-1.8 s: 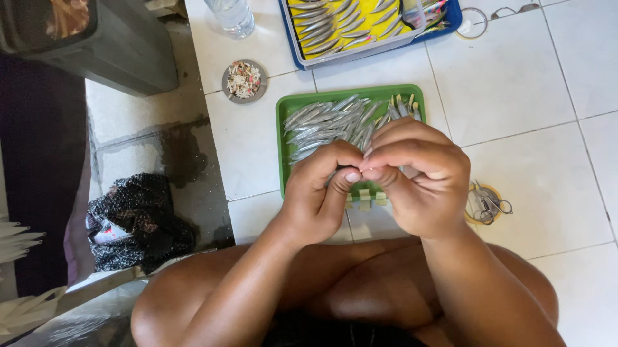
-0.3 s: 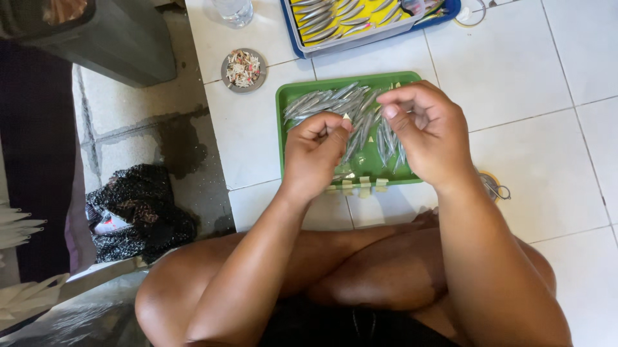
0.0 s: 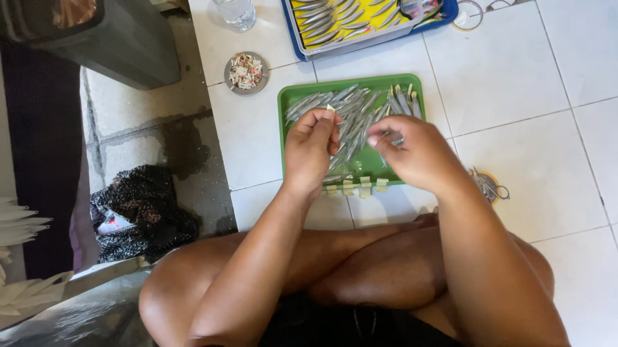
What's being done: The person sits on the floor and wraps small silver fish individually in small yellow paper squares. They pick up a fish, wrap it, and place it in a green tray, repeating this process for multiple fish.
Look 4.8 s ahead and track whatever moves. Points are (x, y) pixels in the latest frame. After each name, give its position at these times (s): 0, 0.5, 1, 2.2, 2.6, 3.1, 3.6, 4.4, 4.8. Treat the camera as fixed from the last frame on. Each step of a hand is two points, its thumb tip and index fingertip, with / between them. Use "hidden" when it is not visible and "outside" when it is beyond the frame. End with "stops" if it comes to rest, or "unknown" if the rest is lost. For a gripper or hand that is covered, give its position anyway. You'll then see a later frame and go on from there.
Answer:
silver fish lure with yellow-wrapped tip: (329, 117) (317, 118) (337, 143) (373, 146) (393, 150) (377, 147) (399, 126) hidden hidden
left hand: (326, 116)/(339, 121) (315, 110)/(328, 118) (334, 124)/(342, 119) (346, 147)/(350, 132) (345, 150)/(349, 143) (363, 163)/(367, 158) (349, 149)/(349, 147) (338, 145)/(338, 142) (307, 133)/(307, 127)
right hand: (377, 137)/(369, 131) (504, 97)/(501, 95) (345, 167)/(344, 157) (390, 148)/(387, 144) (412, 153)/(408, 154) (388, 139)/(380, 139) (415, 117)/(407, 114) (394, 142)/(401, 145) (374, 135)/(375, 135)

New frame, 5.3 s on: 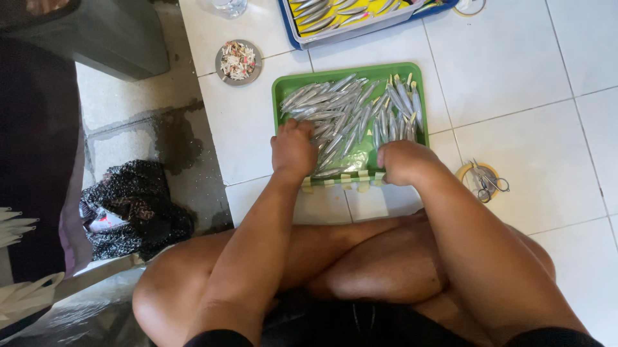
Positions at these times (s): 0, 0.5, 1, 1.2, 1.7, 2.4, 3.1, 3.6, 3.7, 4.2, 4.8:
small silver fish lure: hidden hidden (335, 116) (339, 109) (347, 103) (352, 118) (349, 120) (340, 120) (339, 121) (343, 113) (341, 112)
strip of yellow paper tape: (380, 178) (382, 188) (377, 132) (381, 125) (378, 113) (370, 117) (366, 113) (353, 115) (352, 115) (358, 103) (355, 105)
left hand: (313, 148)/(311, 140) (315, 144)/(315, 140) (329, 117)/(342, 98) (337, 110)/(346, 100) (339, 112)/(353, 104) (354, 117)/(358, 110) (352, 115)/(361, 124) (332, 107)/(343, 129) (333, 109)/(342, 130) (343, 115)/(341, 114) (337, 116)/(343, 115)
right hand: (384, 176)/(383, 167) (381, 173)/(380, 177) (378, 133)/(371, 125) (377, 114)/(369, 113) (377, 115)/(374, 104) (373, 101)/(373, 102) (362, 112)/(367, 115) (357, 123)/(363, 114) (354, 124)/(360, 111) (354, 117)/(355, 107) (352, 118)/(351, 111)

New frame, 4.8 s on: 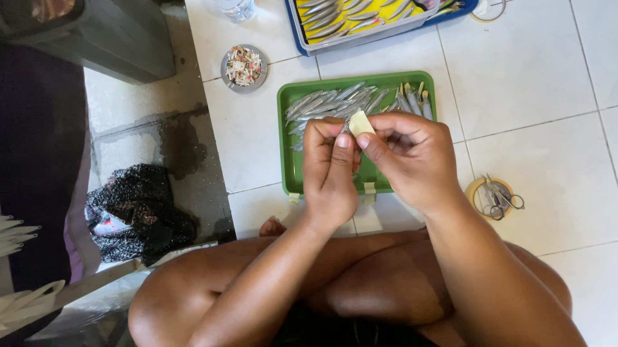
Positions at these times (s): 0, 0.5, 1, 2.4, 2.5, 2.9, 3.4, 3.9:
small silver fish lure: (346, 131) (346, 135) hidden (357, 125) (358, 128) (358, 128) (352, 127) (358, 131)
strip of yellow paper tape: (361, 124) (359, 129) (359, 123) (367, 115) (371, 117) (376, 122) (381, 120) (383, 111)
left hand: (341, 136)/(348, 134) (336, 135)/(342, 127) (344, 128)/(350, 127) (345, 122)/(356, 111) (344, 122)/(358, 113) (347, 126)/(357, 122) (353, 132)/(364, 115) (357, 132)/(366, 123)
right hand: (357, 138)/(356, 131) (358, 136)/(358, 125) (358, 131)/(362, 120) (372, 130)/(373, 116) (375, 127)/(374, 116) (375, 126)/(370, 118) (375, 120)/(375, 114) (378, 109)/(387, 107)

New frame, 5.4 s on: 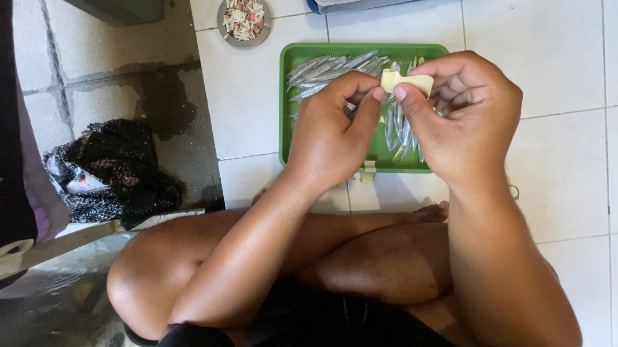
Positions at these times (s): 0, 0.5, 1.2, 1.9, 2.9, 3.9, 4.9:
small silver fish lure: (377, 99) hidden hidden hidden hidden hidden (385, 112)
left hand: (378, 93)/(383, 95) (376, 95)/(377, 102) (376, 94)/(378, 117) (382, 95)/(380, 109) (383, 94)/(379, 120) (386, 105)/(379, 119) (385, 107)/(379, 118)
right hand: (398, 81)/(414, 78) (398, 82)/(412, 77) (397, 77)/(413, 71) (398, 81)/(414, 72) (393, 71)/(420, 71) (400, 86)/(437, 53) (401, 90)/(407, 98)

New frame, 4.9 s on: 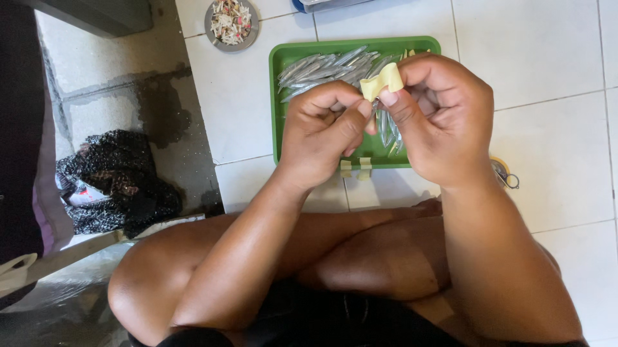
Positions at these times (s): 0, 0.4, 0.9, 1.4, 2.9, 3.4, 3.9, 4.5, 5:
small silver fish lure: (368, 110) (364, 123) (368, 121) (364, 141) (375, 128) (375, 130) (365, 117) (353, 115) (352, 118)
strip of yellow paper tape: (381, 82) (386, 84) (388, 93) (408, 130) (423, 114) (421, 112) (407, 103) (404, 100) (403, 96)
left hand: (368, 105)/(363, 116) (358, 106)/(365, 116) (378, 117)/(373, 130) (394, 141)/(383, 136) (403, 127)/(399, 112) (397, 127)/(390, 127) (388, 115)/(380, 115) (374, 113)/(370, 127) (373, 114)/(370, 124)
right hand: (382, 87)/(388, 95) (386, 87)/(393, 93) (386, 96)/(395, 100) (415, 153)/(410, 85) (417, 113)/(425, 109) (419, 109)/(418, 94) (452, 91)/(419, 121) (449, 87)/(409, 112) (452, 80)/(412, 107)

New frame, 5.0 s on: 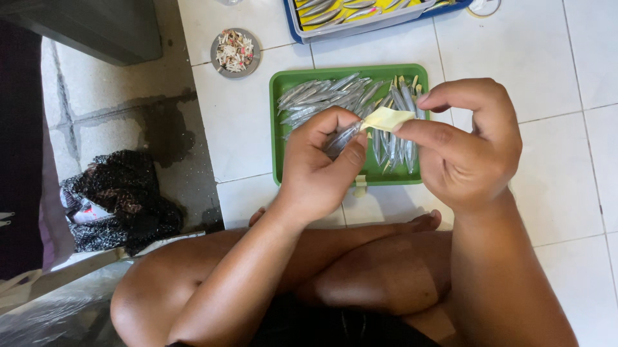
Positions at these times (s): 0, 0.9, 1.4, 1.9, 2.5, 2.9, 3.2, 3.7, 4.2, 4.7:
small silver fish lure: (344, 139) (351, 141) (352, 140) (355, 138) (351, 141) (352, 145) (353, 147) (354, 151) (348, 145) (343, 148)
strip of yellow paper tape: (387, 120) (391, 117) (389, 120) (383, 122) (376, 138) (380, 156) (379, 156) (379, 143) (374, 136) (378, 140)
left hand: (362, 135)/(360, 144) (371, 132)/(365, 141) (369, 135)/(375, 118) (362, 136)/(371, 133) (359, 134)/(364, 138) (360, 143)/(370, 151) (369, 146)/(373, 151) (379, 164)/(367, 143) (372, 147)/(367, 137) (368, 143)/(370, 146)
right hand: (428, 107)/(396, 129) (385, 125)/(389, 126) (385, 117)/(389, 119) (381, 117)/(383, 114) (372, 134)/(376, 130) (388, 133)/(378, 143) (390, 130)/(375, 142) (384, 138)/(379, 133) stops

